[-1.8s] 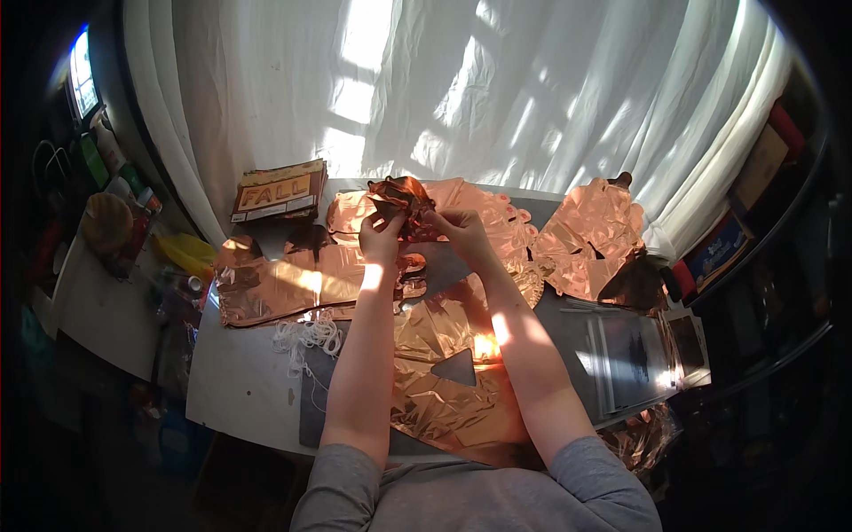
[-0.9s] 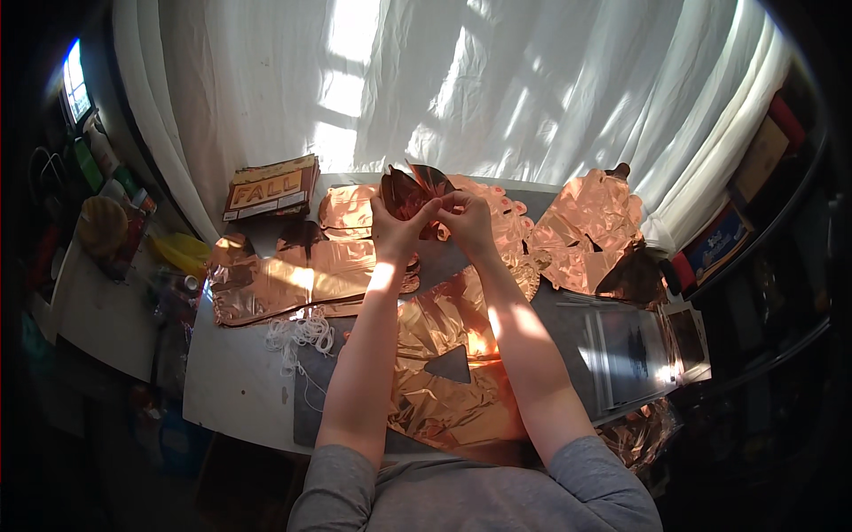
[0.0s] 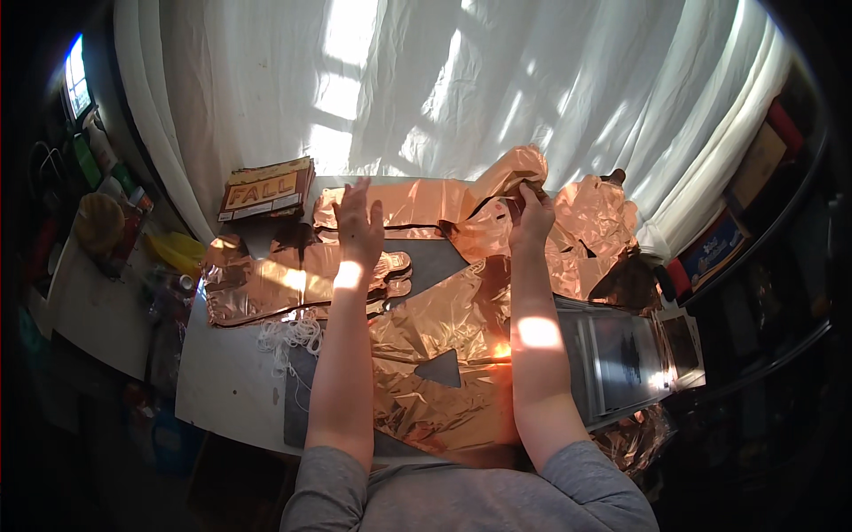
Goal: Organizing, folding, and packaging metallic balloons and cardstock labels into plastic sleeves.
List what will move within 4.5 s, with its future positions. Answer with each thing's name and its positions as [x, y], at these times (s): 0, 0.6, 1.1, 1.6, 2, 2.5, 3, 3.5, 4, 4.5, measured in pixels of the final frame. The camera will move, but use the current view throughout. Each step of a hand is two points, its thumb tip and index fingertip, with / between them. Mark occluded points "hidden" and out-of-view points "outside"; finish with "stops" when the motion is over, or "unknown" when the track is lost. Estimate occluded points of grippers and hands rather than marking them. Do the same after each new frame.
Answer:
copper foil L balloon: [503, 186] [670, 202] [633, 254] [656, 321] [482, 360] [659, 340] [466, 390] [443, 390] [441, 371] [432, 368]
left hand: [379, 204]/[365, 179] [410, 234]/[402, 221] [505, 238]/[528, 250] [533, 394]/[573, 336] [359, 363]/[359, 345] [428, 405]/[430, 382] [355, 399]/[349, 373] [334, 393]/[349, 380] [339, 387]/[335, 374] [349, 402]/[341, 386]
right hand: [525, 183]/[529, 183] [718, 221]/[720, 221] [653, 303]/[674, 261] [771, 298]/[775, 271] [608, 360]/[628, 341] [786, 307]/[813, 284] [372, 409]/[359, 393] [539, 361]/[542, 332] [542, 324]/[545, 317] [532, 311]/[526, 295]

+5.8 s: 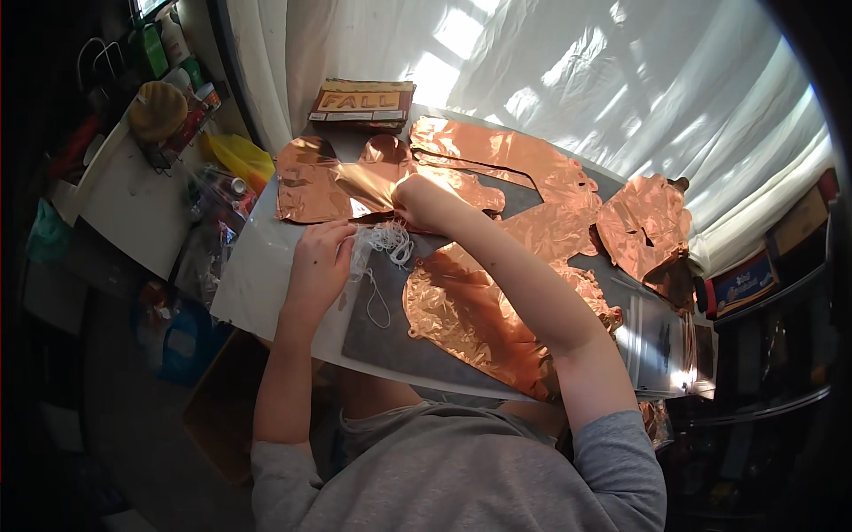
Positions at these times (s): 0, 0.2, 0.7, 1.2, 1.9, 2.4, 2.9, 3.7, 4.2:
copper foil F balloon: [362, 184] [365, 177] [368, 171] [494, 90] [547, 203] [690, 288] [571, 347] [497, 441] [532, 325]
left hand: [349, 242]/[350, 231] [363, 227]/[364, 218] [372, 210]/[344, 199] [369, 206]/[345, 192] [454, 228]/[450, 223] [395, 307]/[395, 238] [494, 351]/[502, 302] [415, 440]/[442, 414] [407, 299]/[401, 277]
right hand: [396, 211]/[403, 210] [398, 207]/[408, 202] [393, 194]/[402, 190] [540, 93]/[535, 104] [590, 166]/[582, 166] [623, 326]/[641, 314] [562, 376]/[533, 345] [579, 415]/[577, 401] [596, 307]/[606, 288]

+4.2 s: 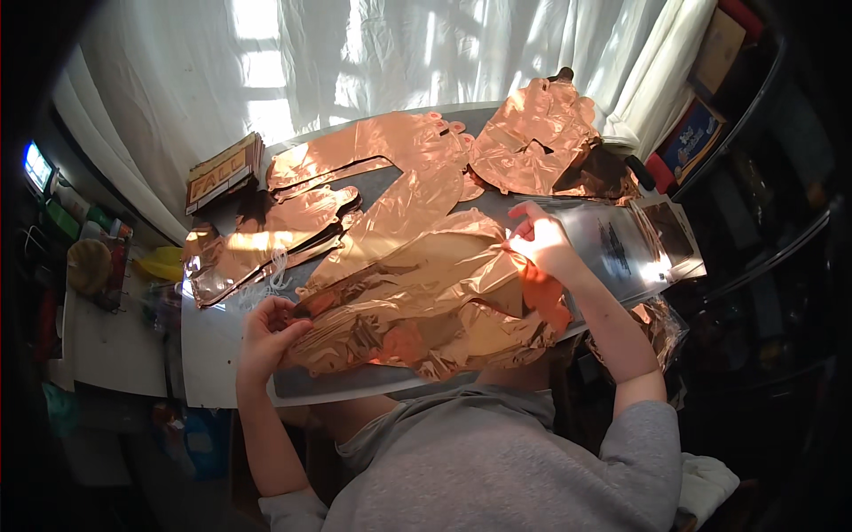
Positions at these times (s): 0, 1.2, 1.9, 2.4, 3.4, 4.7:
copper foil F balloon: [426, 299] [397, 311] stops
white string bundle: hidden [259, 304] [268, 323] [206, 297] [225, 333] [333, 272]
white string bundle: hidden hidden hidden hidden [248, 341] [257, 308]
left hand: [309, 327]/[296, 311] [262, 331]/[254, 321] [278, 358]/[260, 338] [230, 334]/[213, 305] [191, 290]/[205, 284] [243, 282]/[236, 277]
right hand: [508, 244]/[511, 219] [284, 276]/[278, 269] [267, 299]/[261, 287] [208, 274]/[197, 271] [204, 323]/[197, 298] [349, 267]/[341, 260]

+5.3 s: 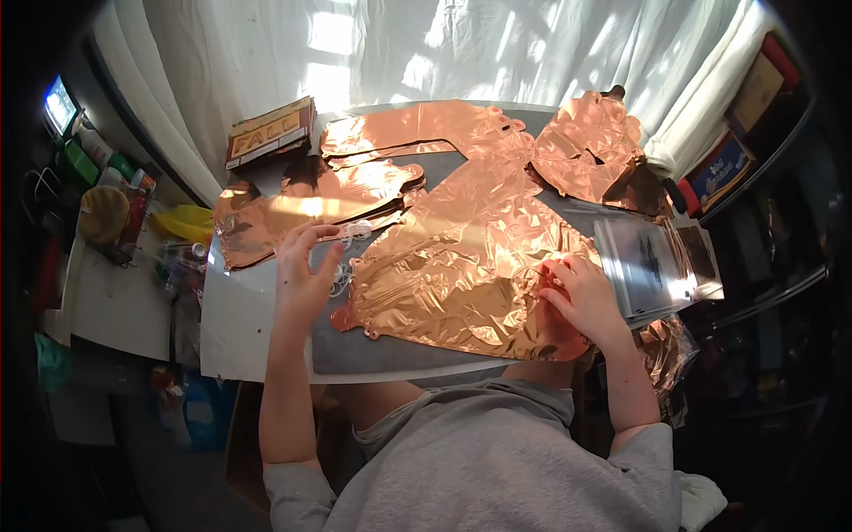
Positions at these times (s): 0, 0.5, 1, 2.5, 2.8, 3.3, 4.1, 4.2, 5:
stack of FALL cardstock labels: [269, 132] [269, 132] [272, 131] [277, 132] [286, 112] [479, 260] [526, 308] [528, 298] [523, 294]
white string bundle: [292, 311] [286, 338] stops
left hand: [334, 244]/[330, 231] [229, 163]/[221, 169] [250, 152]/[238, 166] [251, 142]/[242, 156] [258, 142]/[256, 139] [405, 317]/[384, 281] [468, 338]/[397, 303] [462, 336]/[411, 315] [489, 350]/[431, 322]
right hand: [546, 293]/[550, 266] [538, 277]/[528, 258] [313, 139]/[312, 112] [307, 130]/[313, 132] [333, 120]/[325, 109] [525, 286]/[537, 237] [555, 315]/[611, 284] [556, 319]/[598, 297] [546, 336]/[542, 318]

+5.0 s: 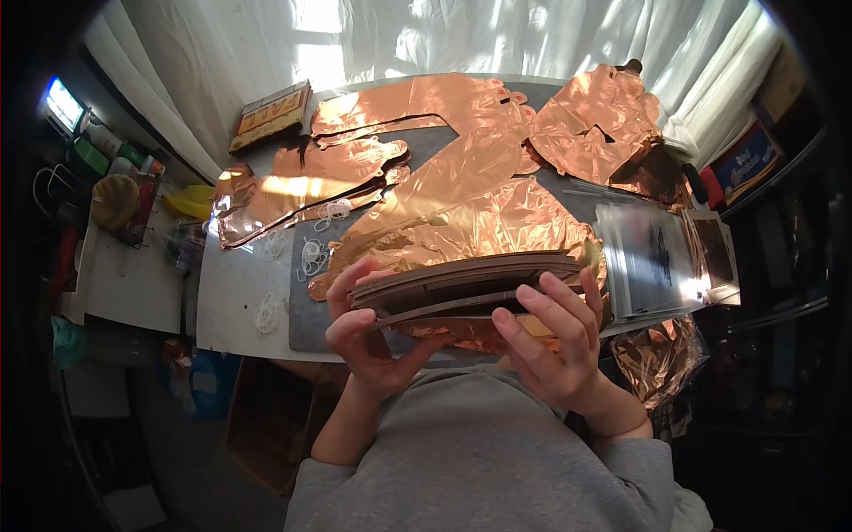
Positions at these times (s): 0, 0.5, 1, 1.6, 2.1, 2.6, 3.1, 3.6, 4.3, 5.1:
stack of FALL cardstock labels: [469, 286] [465, 292] [458, 299] [461, 304] [471, 319] [461, 303] [460, 271] [459, 241] [460, 209] [432, 208]
left hand: [447, 341]/[370, 309] [451, 347]/[384, 303] [450, 385]/[385, 294] [455, 380]/[410, 316] [420, 335]/[401, 309] [469, 355]/[432, 313] [450, 302]/[431, 289] [452, 292]/[430, 260] [448, 254]/[430, 215] [439, 263]/[427, 234]
right hand: [513, 332]/[501, 313] [510, 337]/[502, 335] [491, 342]/[498, 326] [502, 353]/[505, 351] [511, 393]/[517, 383] [492, 354]/[508, 291] [528, 273]/[524, 268] [530, 244]/[511, 224] [511, 207]/[486, 189] [483, 230]/[477, 221]

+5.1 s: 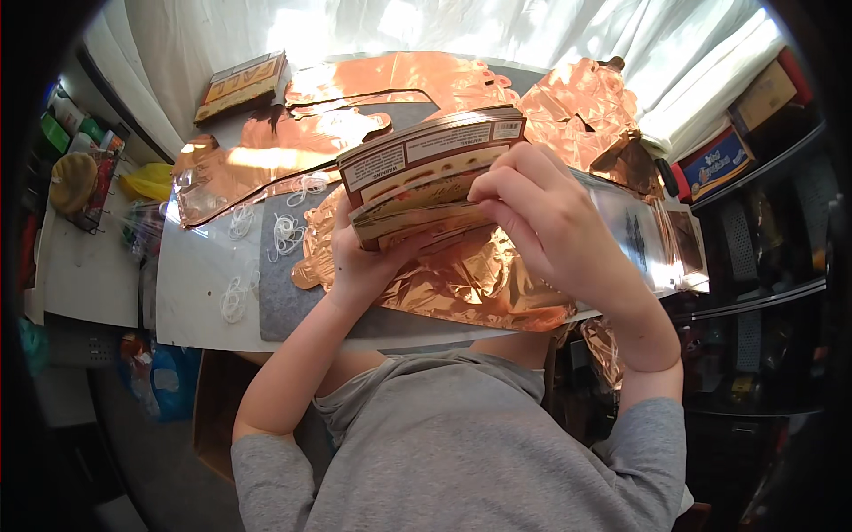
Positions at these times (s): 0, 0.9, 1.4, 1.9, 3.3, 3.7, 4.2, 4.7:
stack of FALL cardstock labels: [429, 180] [434, 186] [438, 184] [431, 192] [419, 177] [427, 172] [437, 197] [457, 207]
left hand: [426, 241]/[414, 210] [428, 244]/[414, 215] [432, 245]/[415, 212] [429, 244]/[413, 209] [376, 212]/[352, 193] [400, 216]/[344, 191] [404, 247]/[364, 194] [421, 232]/[311, 181]
right hand: [492, 204]/[488, 194] [486, 201]/[507, 203] [488, 212]/[484, 188] [457, 137]/[433, 101] [515, 191]/[500, 180] [505, 200]/[493, 166] [504, 204]/[514, 178] [513, 207]/[517, 175]

